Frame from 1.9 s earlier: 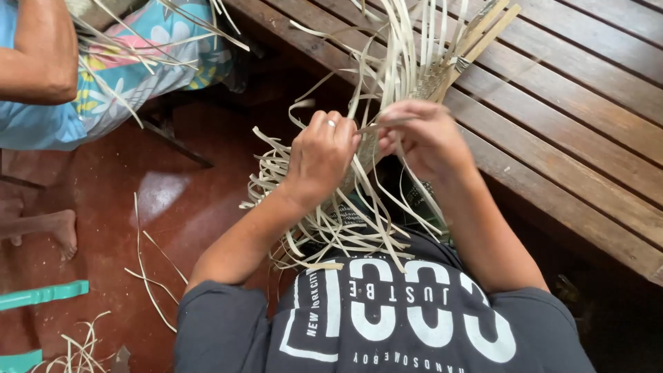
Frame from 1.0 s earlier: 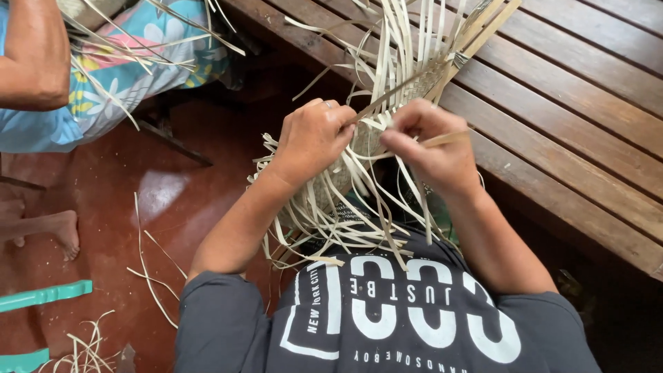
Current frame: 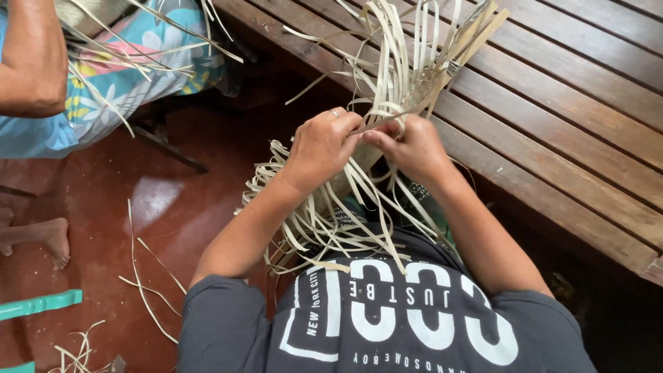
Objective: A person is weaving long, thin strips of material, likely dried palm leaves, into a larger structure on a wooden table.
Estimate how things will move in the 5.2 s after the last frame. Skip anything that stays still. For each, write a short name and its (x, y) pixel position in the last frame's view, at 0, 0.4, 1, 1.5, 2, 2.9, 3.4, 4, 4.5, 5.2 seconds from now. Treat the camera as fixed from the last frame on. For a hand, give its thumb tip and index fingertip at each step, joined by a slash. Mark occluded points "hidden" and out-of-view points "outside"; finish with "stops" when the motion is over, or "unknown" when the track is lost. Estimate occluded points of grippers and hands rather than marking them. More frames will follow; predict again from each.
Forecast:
left hand: (363, 135)/(355, 131) (359, 131)/(349, 131) (368, 125)/(355, 126) (363, 122)/(346, 123) (341, 111)/(341, 132) (312, 139)/(313, 140) (276, 128)/(267, 115) (357, 136)/(339, 137) (351, 114)/(331, 92) (396, 99)/(394, 94)
right hand: (361, 139)/(371, 141) (375, 158)/(375, 156) (380, 140)/(364, 144) (338, 170)/(338, 164) (369, 124)/(366, 120) (325, 140)/(330, 132) (330, 128)/(330, 120) (395, 104)/(390, 100) (399, 105)/(408, 111) (383, 126)/(385, 117)

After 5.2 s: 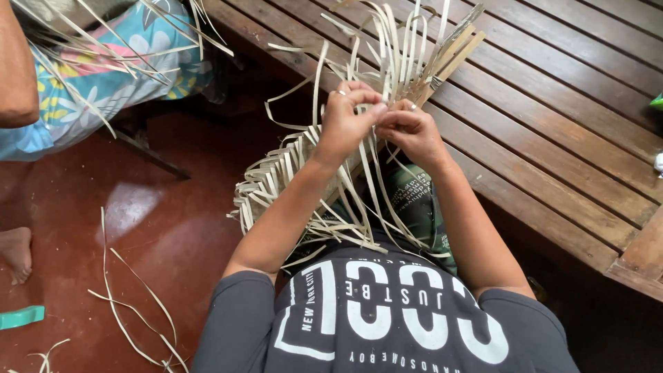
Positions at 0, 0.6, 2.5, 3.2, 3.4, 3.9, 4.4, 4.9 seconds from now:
woven palm-leaf panel with loose strips and bamboo clamp: (342, 151) (344, 152) (332, 157) (324, 157) (324, 157) (329, 157) stops
right hand: (373, 133)/(375, 125) (380, 116)/(386, 123) (380, 118)/(382, 117) (280, 220)/(274, 226) (262, 225)/(257, 220) (380, 124)/(373, 119) (410, 110)/(420, 86) (404, 120)/(401, 97)

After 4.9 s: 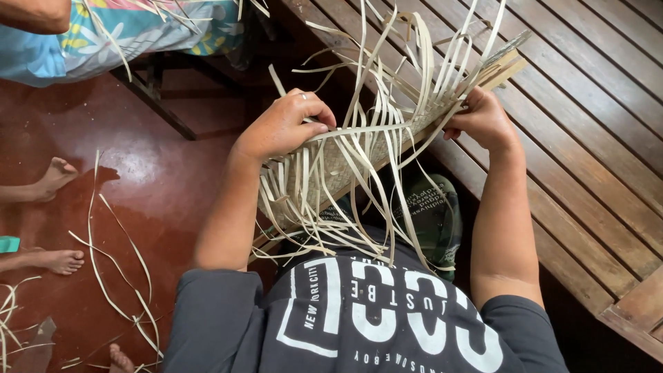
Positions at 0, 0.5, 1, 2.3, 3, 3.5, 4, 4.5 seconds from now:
left hand: (328, 130)/(328, 127) (332, 106)/(342, 101) (387, 114)/(365, 120) (379, 121)/(378, 125) (385, 131)/(381, 137) (387, 133)/(385, 139) (383, 127)/(382, 141) (387, 134)/(378, 132)
right hand: (440, 126)/(443, 102) (446, 122)/(439, 103) (444, 116)/(441, 101) (426, 129)/(422, 126) (399, 138)/(390, 143) (406, 136)/(415, 120) (397, 167)/(400, 162) (385, 168)/(386, 160)

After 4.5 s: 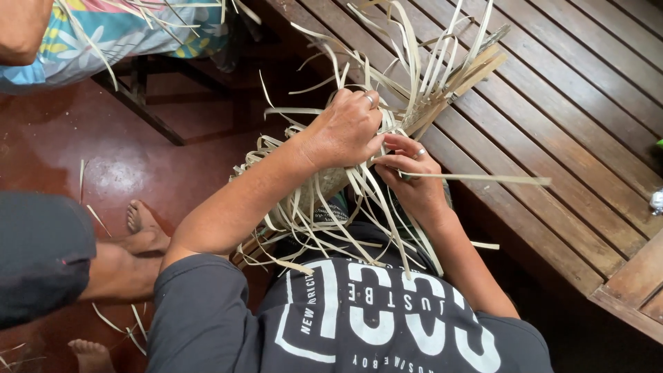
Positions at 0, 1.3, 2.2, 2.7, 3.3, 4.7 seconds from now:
left hand: (376, 133)/(367, 131) (374, 128)/(378, 129) (376, 128)/(376, 132) (378, 130)/(375, 133) (381, 129)/(381, 131) (386, 125)/(389, 129)
right hand: (376, 166)/(376, 159) (388, 117)/(386, 118) (381, 150)/(385, 144) (431, 106)/(433, 101) (408, 122)/(414, 125) (391, 125)/(393, 119)

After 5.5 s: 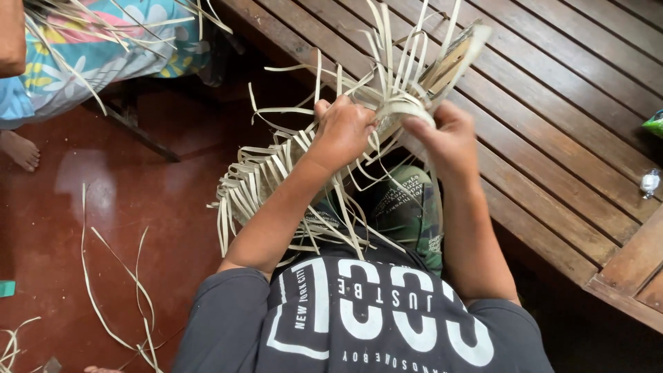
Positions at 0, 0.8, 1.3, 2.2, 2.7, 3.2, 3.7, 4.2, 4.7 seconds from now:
left hand: (369, 133)/(369, 135) (376, 131)/(374, 128) (378, 130)/(374, 132) (365, 120)/(368, 130) outside (343, 119)/(346, 121) (346, 131)/(332, 135) (295, 137)/(293, 136) (365, 131)/(352, 108)
right hand: (390, 129)/(404, 127) (400, 114)/(412, 98) (399, 126)/(404, 118) (582, 166)/(536, 204) (375, 154)/(374, 164) (369, 128)/(371, 111) (353, 139)/(349, 132) (348, 134)/(347, 131) (376, 69)/(380, 65)

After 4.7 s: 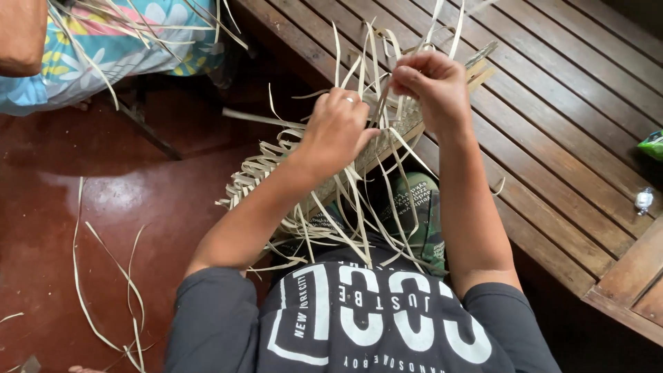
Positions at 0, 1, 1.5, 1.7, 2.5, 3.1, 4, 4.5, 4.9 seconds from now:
left hand: (379, 135)/(367, 113) (398, 123)/(383, 110) (396, 166)/(399, 161) (387, 152)/(394, 148) (381, 129)/(382, 137) (368, 132)/(377, 127) (321, 30)/(326, 35) (375, 127)/(359, 123) (369, 135)/(365, 138)
right hand: (394, 77)/(399, 73) (400, 115)/(393, 118) (394, 132)/(395, 120) (387, 123)/(384, 120) (391, 127)/(392, 121) (403, 96)/(403, 99) (395, 127)/(399, 131) (380, 129)/(384, 124) (386, 123)/(385, 100)

